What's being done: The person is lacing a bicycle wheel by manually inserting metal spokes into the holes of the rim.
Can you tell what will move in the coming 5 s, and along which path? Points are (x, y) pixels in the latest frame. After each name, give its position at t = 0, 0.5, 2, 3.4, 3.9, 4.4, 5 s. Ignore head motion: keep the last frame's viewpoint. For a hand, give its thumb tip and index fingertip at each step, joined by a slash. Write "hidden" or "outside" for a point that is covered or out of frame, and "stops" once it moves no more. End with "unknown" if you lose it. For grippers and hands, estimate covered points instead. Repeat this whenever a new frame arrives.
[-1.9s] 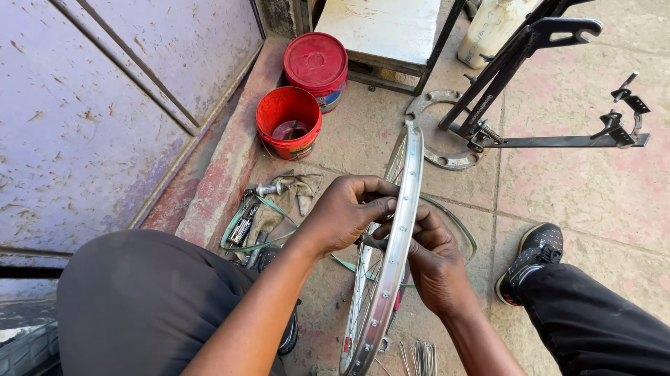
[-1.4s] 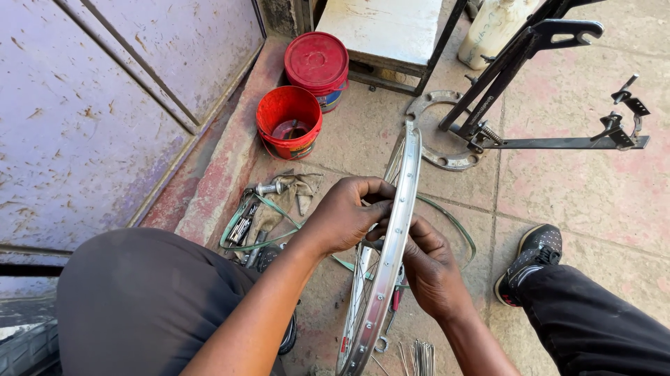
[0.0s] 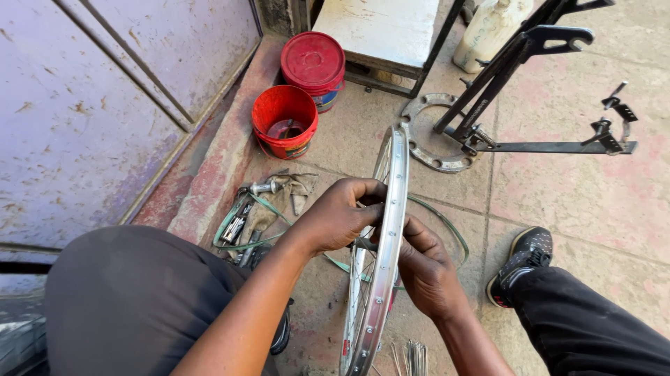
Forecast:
left hand: (387, 214)/(397, 207) (388, 216)/(400, 208) (390, 212)/(389, 207) (389, 201)/(388, 199) (388, 208)/(394, 194) (392, 206)/(399, 197) (389, 209)/(391, 210)
right hand: (391, 241)/(379, 219) (395, 242)/(382, 216) (404, 247)/(391, 213) (396, 231)/(393, 224) (399, 236)/(390, 206) (401, 235)/(389, 202) (400, 236)/(382, 212)

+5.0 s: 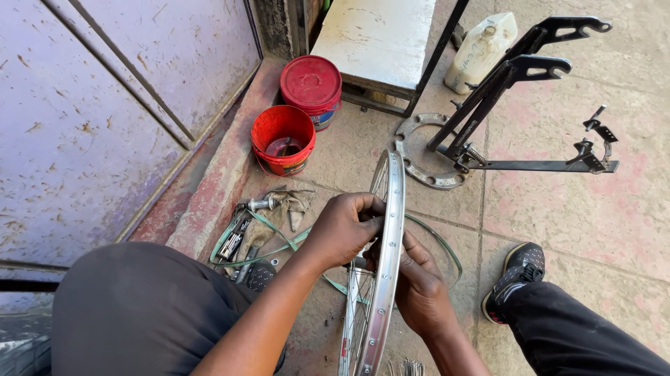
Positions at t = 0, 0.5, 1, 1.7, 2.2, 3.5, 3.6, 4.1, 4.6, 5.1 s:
left hand: (385, 224)/(387, 224) (382, 224)/(385, 223) (382, 227)/(391, 217) (383, 224)/(380, 223) (390, 223)/(392, 220) (383, 213)/(388, 208) (380, 215)/(386, 208) (393, 223)/(391, 215) (390, 225)/(396, 220) (389, 226)/(395, 218)
right hand: (395, 250)/(378, 226) (392, 251)/(377, 225) (385, 253)/(386, 236) (389, 253)/(391, 241) (399, 248)/(391, 229) (372, 278)/(358, 278) (384, 273)/(366, 265) (391, 250)/(387, 244) (395, 252)/(390, 238) (394, 257)/(387, 236)

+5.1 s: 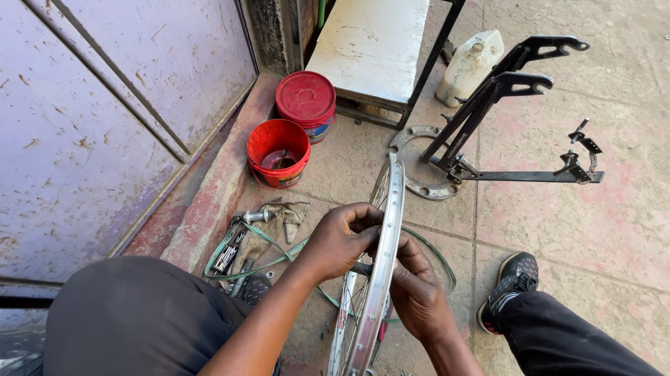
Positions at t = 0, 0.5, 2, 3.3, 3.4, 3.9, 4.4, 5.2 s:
left hand: (381, 235)/(387, 228) (383, 233)/(386, 230) (382, 236)/(386, 234) (389, 239)/(384, 234) (388, 235)/(384, 226) (390, 237)/(376, 241) (382, 233)/(391, 222) (397, 240)/(387, 241)
right hand: (386, 265)/(379, 245) (384, 264)/(375, 239) (386, 272)/(370, 237) (366, 286)/(358, 270) (368, 282)/(358, 269) (376, 292)/(358, 263) (380, 280)/(365, 255) (385, 281)/(370, 261)

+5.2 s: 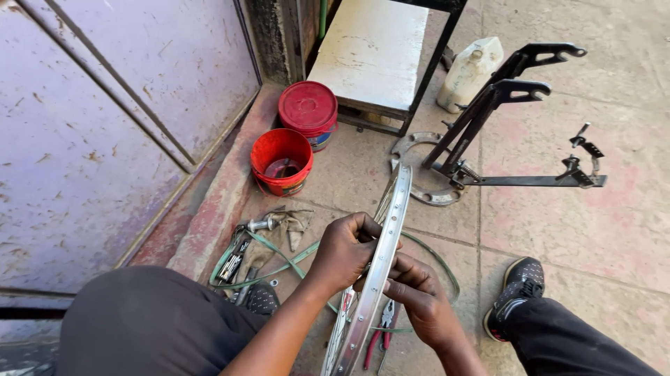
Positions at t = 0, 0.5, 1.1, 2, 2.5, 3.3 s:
silver spoked bicycle wheel: (372, 277) (369, 275) (369, 275) (379, 268) (383, 264) (385, 263)
left hand: (393, 246)/(384, 248) (376, 238)/(385, 214) (379, 234)/(383, 230) (394, 274)/(385, 246) (409, 261)/(391, 244) (391, 264)/(393, 226)
right hand: (383, 287)/(368, 267) (393, 254)/(387, 247) (382, 263)/(378, 253) (430, 247)/(433, 238) (412, 272)/(393, 250) (398, 268)/(398, 271)

